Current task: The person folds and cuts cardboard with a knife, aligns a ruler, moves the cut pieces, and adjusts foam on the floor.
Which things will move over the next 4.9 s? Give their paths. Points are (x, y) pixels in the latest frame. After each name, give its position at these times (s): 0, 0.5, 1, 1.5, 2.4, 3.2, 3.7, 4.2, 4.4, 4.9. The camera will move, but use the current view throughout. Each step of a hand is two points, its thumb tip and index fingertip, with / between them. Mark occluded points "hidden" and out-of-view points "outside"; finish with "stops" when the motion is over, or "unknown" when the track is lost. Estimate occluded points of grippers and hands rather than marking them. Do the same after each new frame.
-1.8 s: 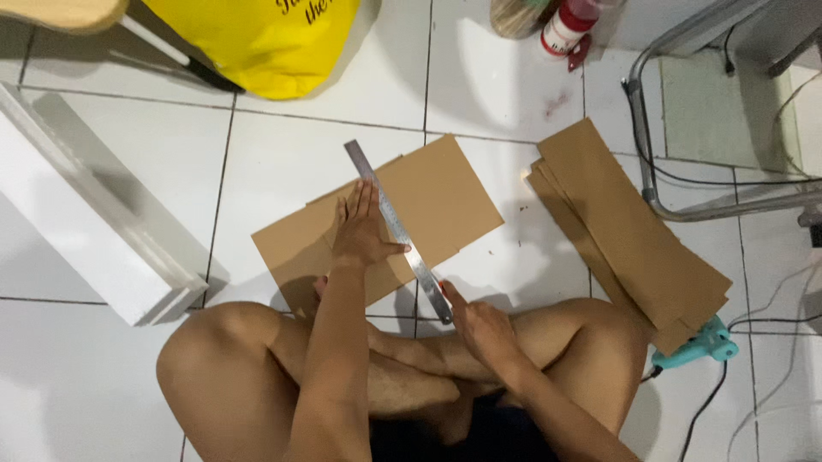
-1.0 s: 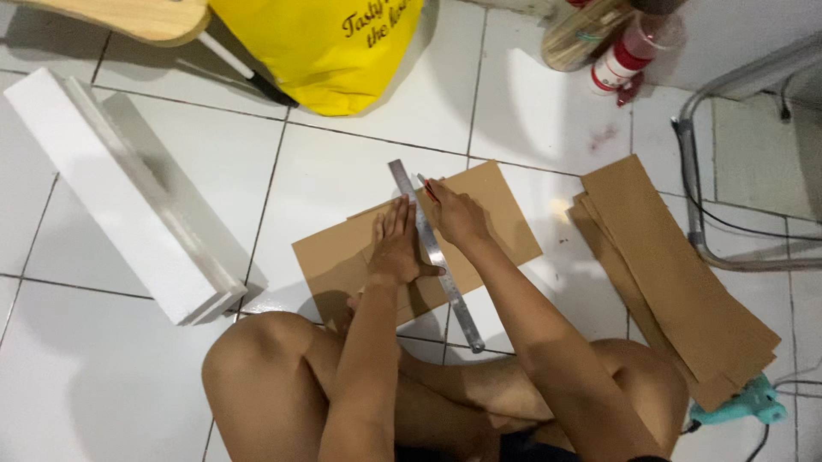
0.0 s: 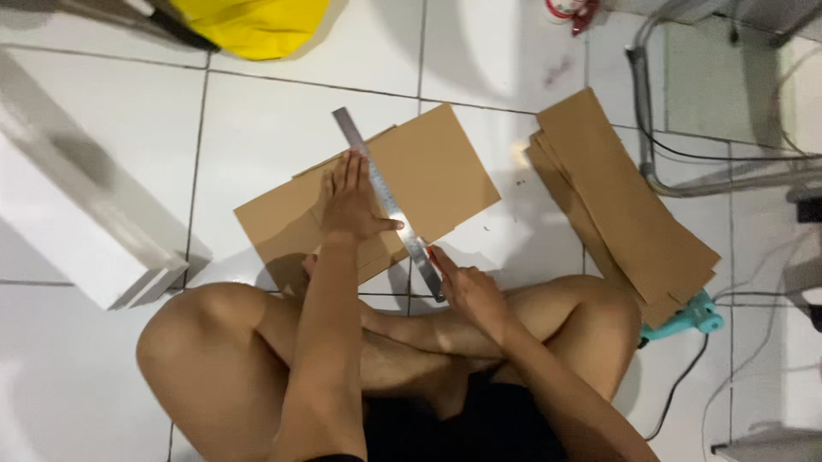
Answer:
steel ruler: (390, 205) (393, 211) (386, 205) (397, 206) (410, 213) (412, 218) (417, 213) (416, 191) (437, 197) (471, 193)
red and black utility knife: (438, 266) (453, 261) (389, 148) (419, 229) (489, 155) (519, 162) (516, 176) (464, 200) (496, 195) (522, 190)
plain brown cardboard sheet: (366, 205) (367, 206) (371, 202) (372, 205) (371, 196) (386, 200) (380, 209) stops
left hand: (404, 226)/(365, 159) (403, 226)/(365, 156) (404, 225)/(363, 154) (401, 231)/(364, 156) (403, 226)/(365, 151) (414, 231)/(376, 157) (420, 223)/(385, 156) (360, 189)/(336, 159) (356, 195)/(336, 162) (355, 184)/(335, 164)
right hand: (448, 278)/(439, 248) (458, 272)/(448, 248) (398, 155)/(386, 135) (412, 225)/(407, 205) (477, 182)/(488, 179) (497, 189)/(508, 189) (499, 198)/(514, 181) (452, 228)/(466, 222) (480, 223)/(492, 218) (499, 218)/(504, 216)

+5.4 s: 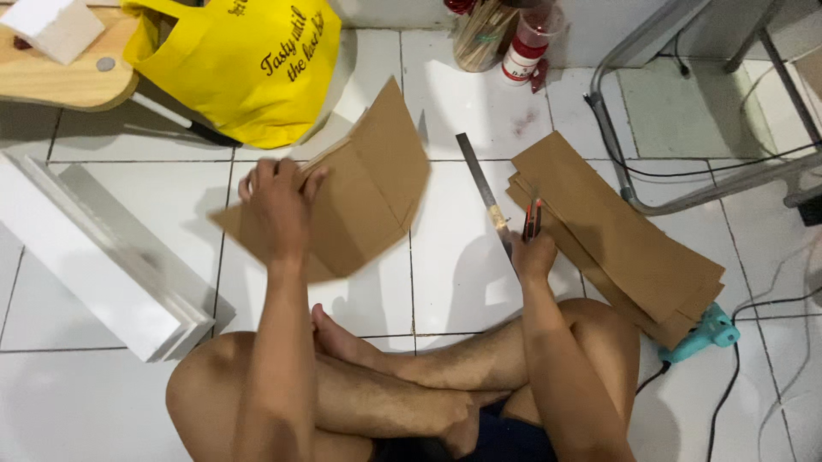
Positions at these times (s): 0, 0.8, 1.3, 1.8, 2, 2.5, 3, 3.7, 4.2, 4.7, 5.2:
red and black utility knife: (532, 221) (468, 230) (502, 243) (511, 228) (507, 233) (503, 235) (464, 263) (474, 227) (467, 266) stops
plain brown cardboard sheet: (337, 199) (367, 226) (368, 222) (367, 224) (367, 223) (368, 223) (368, 222) (337, 202) (381, 200) (397, 218) (395, 221)
cardboard piece with red stripe: hidden hidden hidden hidden hidden hidden hidden hidden hidden (495, 168) (580, 216)
left hand: (320, 165)/(300, 180) (392, 235)/(393, 214) (398, 231)/(397, 203) (401, 234)/(399, 202) (401, 233)/(399, 201) (400, 235)/(399, 203) (401, 232)/(397, 203) (353, 215)/(343, 217) (332, 195)/(333, 204) (355, 203)/(360, 207) (351, 204)/(357, 206)
right hand: (516, 234)/(524, 238) (465, 240)/(457, 225) (522, 254)/(508, 235) (517, 239)/(530, 247) (515, 242)/(545, 250) (510, 244)/(550, 246) (461, 271)/(480, 266) (473, 236)/(491, 233) (468, 231)/(466, 234) (546, 206)/(543, 208) (605, 265)/(606, 248)

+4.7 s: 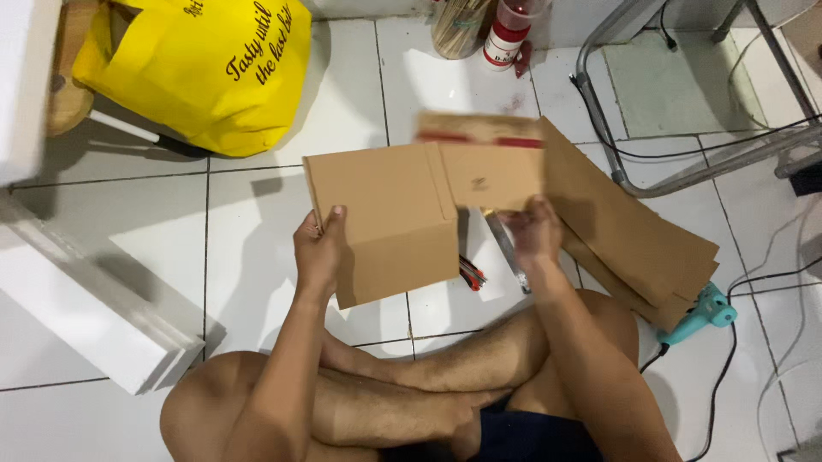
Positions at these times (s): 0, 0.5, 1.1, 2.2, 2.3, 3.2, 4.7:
steel ruler: (492, 218) (492, 218) (492, 218) (391, 205) (375, 216) (370, 265) (375, 263)
red and black utility knife: (469, 271) (469, 271) (469, 271) (469, 271) (469, 271) (469, 271) (448, 265)
plain brown cardboard sheet: (383, 223) (381, 226) (326, 209) (342, 216) (340, 216) (341, 236) (339, 238)
cardboard piece with red stripe: (480, 162) (570, 204) stops
left hand: (337, 211)/(343, 215) (333, 213)/(339, 214) (284, 207)/(271, 213) (362, 252)/(337, 221) (362, 253)/(336, 221) (351, 239)/(335, 211) (361, 242)/(339, 203)
right hand: (535, 198)/(533, 200) (598, 253)/(599, 235) (466, 236)/(486, 223) (423, 245)/(417, 229) (407, 247)/(397, 233) (388, 287)/(377, 273) (455, 271)/(468, 255)

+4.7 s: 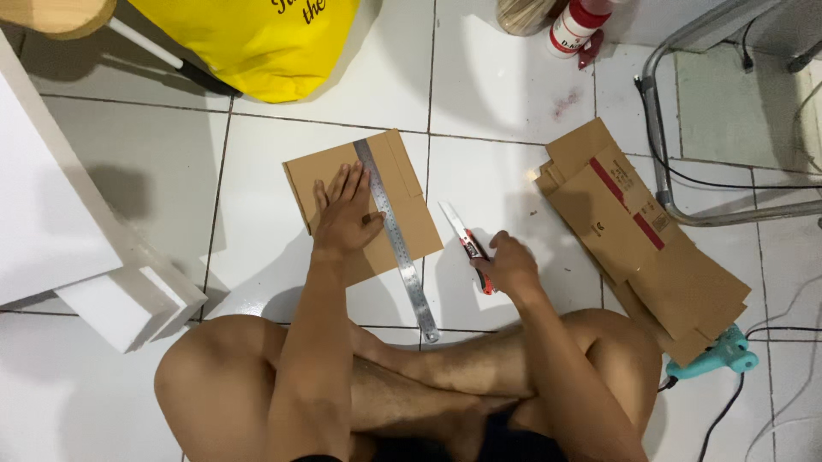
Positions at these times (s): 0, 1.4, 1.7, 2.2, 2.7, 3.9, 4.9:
steel ruler: (396, 240) (397, 241) (397, 241) (396, 240) (396, 240) (406, 211) (387, 239)
red and black utility knife: (473, 255) (441, 227) (440, 224) (439, 220) (436, 213) (439, 245) (436, 261)
plain brown cardboard sheet: (362, 207) (364, 207) (363, 207) (362, 206) (362, 206) (362, 228) (364, 234)
left hand: (384, 215)/(367, 169) (385, 214)/(367, 170) (385, 215)/(367, 171) (385, 213)/(366, 169) (386, 214)/(367, 170) (357, 212)/(340, 210) (389, 238)/(363, 196)
right hand: (477, 263)/(492, 248) (453, 230)/(443, 222) (457, 225)/(442, 218) (458, 223)/(440, 216) (452, 213)/(439, 211) (436, 272)/(446, 267) (421, 282)/(431, 279)

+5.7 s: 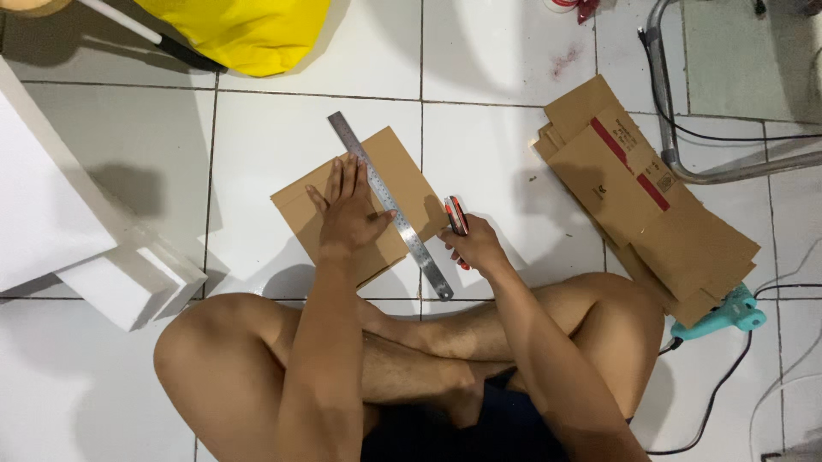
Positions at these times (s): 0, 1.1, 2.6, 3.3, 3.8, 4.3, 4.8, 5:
red and black utility knife: (457, 227) (458, 227) (483, 197) (415, 169) (379, 166) (393, 195) (443, 268) (449, 257)
left hand: (395, 211)/(362, 163) (397, 218)/(361, 163) (396, 218)/(360, 162) (400, 216)/(360, 160) (396, 218)/(361, 161) (369, 217)/(360, 162) (393, 217)/(360, 160) (392, 218)/(359, 162)
right hand: (442, 236)/(450, 236) (445, 229)/(450, 232) (488, 185)/(479, 192) (415, 176)/(413, 157) (384, 170)/(375, 151) (401, 207)/(393, 188) (454, 283)/(447, 256) (455, 266)/(449, 240)

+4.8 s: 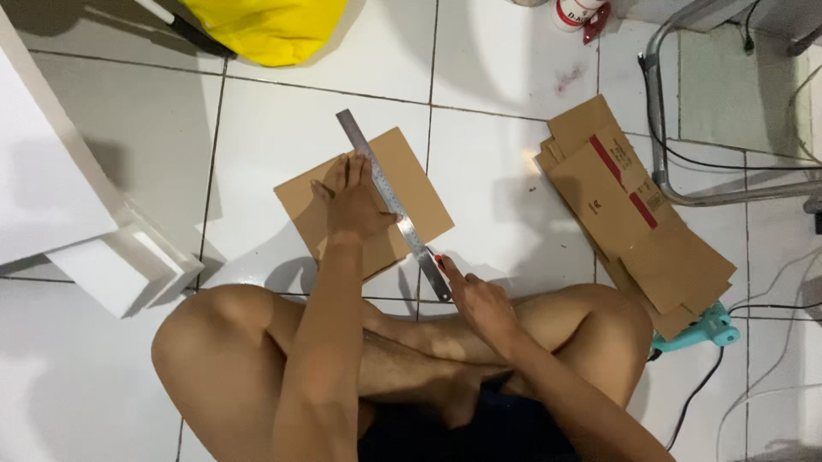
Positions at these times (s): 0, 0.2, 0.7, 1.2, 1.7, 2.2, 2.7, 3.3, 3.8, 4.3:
steel ruler: (394, 207) (392, 210) (395, 208) (395, 211) (394, 211) (396, 213) (397, 218) (397, 217) (400, 218) (404, 222)
red and black utility knife: (446, 271) (452, 260) (384, 150) (396, 190) (443, 273) (410, 153) (391, 180) (457, 271) (509, 205) hidden
plain brown cardboard sheet: (365, 207) (362, 212) (361, 207) (364, 211) (365, 211) (367, 211) (365, 215) (367, 217) (362, 212) (348, 224)
small plain cardboard strip: hidden hidden hidden hidden hidden hidden hidden hidden (406, 179) (466, 161)
left hand: (396, 218)/(366, 160) (395, 219)/(365, 161) (392, 220)/(367, 161) (375, 221)/(369, 162) (395, 217)/(367, 163) (399, 220)/(367, 165) (381, 217)/(368, 163) (393, 220)/(367, 164) (406, 230)/(368, 170) (409, 229)/(372, 170)
right hand: (455, 286)/(448, 259) (457, 269)/(451, 243) (395, 166)/(389, 149) (405, 205)/(397, 183) (459, 300)/(448, 266) (420, 172)/(414, 150) (393, 186)/(387, 167) (465, 285)/(460, 256) (431, 214)/(442, 192) (484, 179)/(479, 187)

